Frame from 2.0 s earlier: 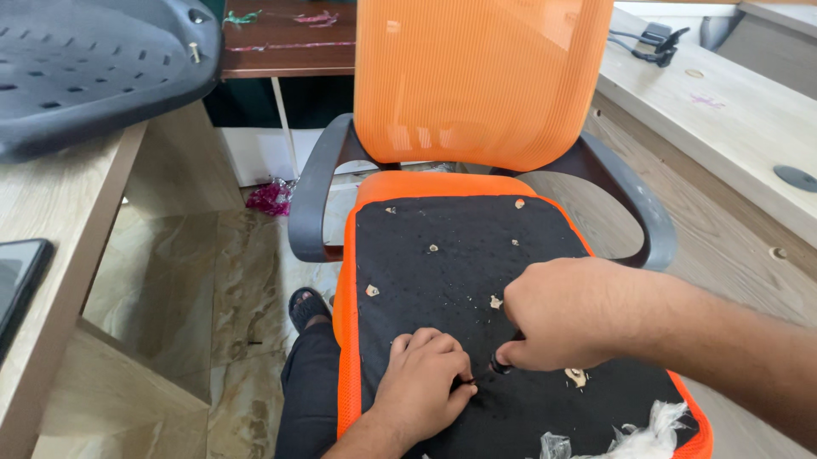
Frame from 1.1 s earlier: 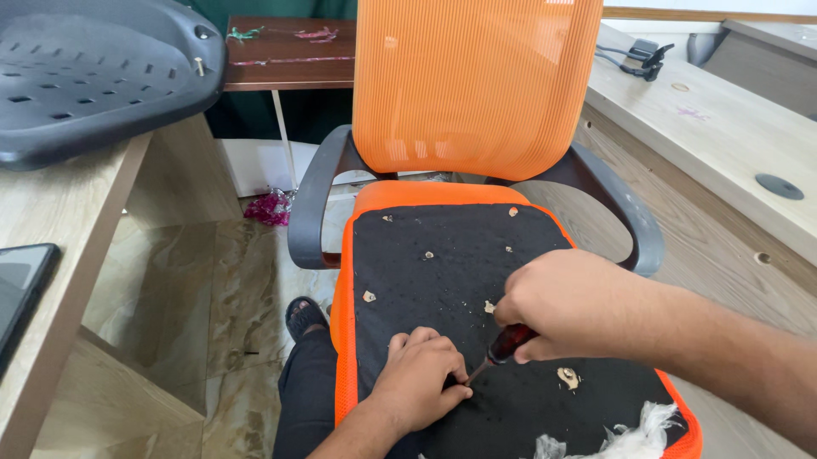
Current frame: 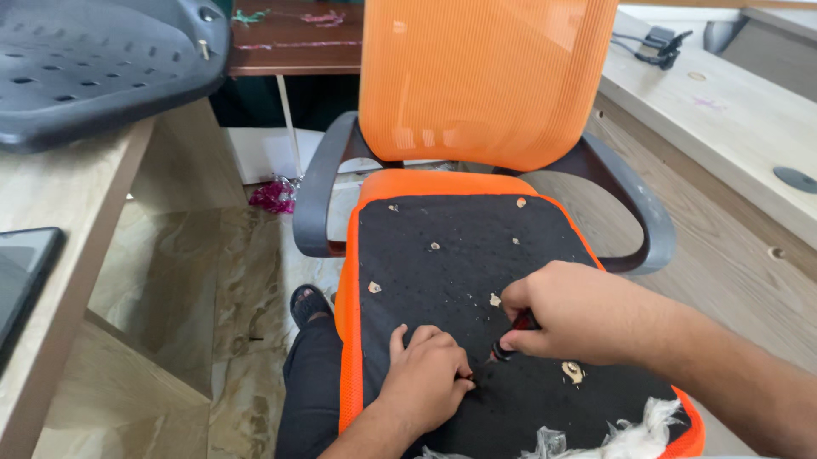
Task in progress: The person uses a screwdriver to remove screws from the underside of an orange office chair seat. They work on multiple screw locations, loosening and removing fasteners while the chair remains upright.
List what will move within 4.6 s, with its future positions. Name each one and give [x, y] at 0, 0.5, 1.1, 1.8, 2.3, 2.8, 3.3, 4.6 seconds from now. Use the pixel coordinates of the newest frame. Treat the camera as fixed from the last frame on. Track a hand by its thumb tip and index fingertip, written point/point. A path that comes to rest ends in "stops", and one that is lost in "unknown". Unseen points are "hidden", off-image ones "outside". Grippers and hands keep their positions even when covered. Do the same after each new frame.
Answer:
right hand: [500, 349]/[521, 331] [525, 348]/[511, 315] [514, 341]/[533, 317] [510, 318]/[545, 304] [514, 357]/[530, 325] [491, 314]/[526, 322] [487, 340]/[507, 315] [544, 282]/[509, 325]

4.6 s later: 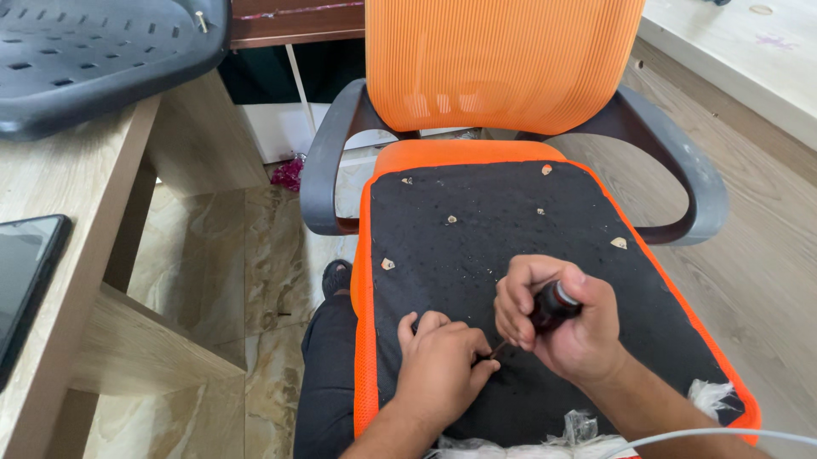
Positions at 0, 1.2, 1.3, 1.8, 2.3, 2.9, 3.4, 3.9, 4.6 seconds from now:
screwdriver with red and black handle: [541, 314] [554, 312] [554, 307] [554, 300] [549, 308] [549, 309] [555, 317] [548, 306] [542, 313]
right hand: [575, 264]/[534, 310] [609, 277]/[556, 323] [610, 269]/[557, 319] [619, 265]/[555, 291] [601, 264]/[547, 326] [635, 262]/[540, 309] [629, 253]/[548, 311] [641, 270]/[539, 288] [615, 290]/[535, 317]

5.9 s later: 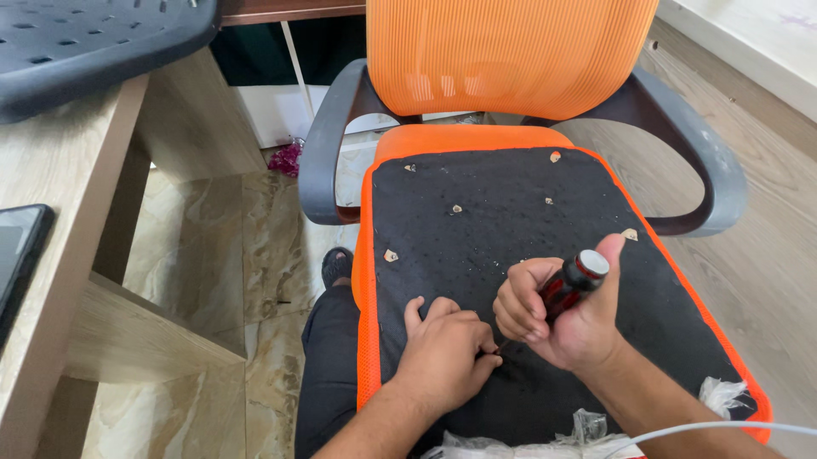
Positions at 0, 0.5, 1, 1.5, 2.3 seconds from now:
screwdriver with red and black handle: [554, 297] [577, 316] [541, 302] [551, 303] [552, 301]
right hand: [636, 238]/[553, 314] [566, 284]/[553, 320] [571, 296]/[527, 302] [555, 278]/[532, 308] [580, 287]/[536, 299]

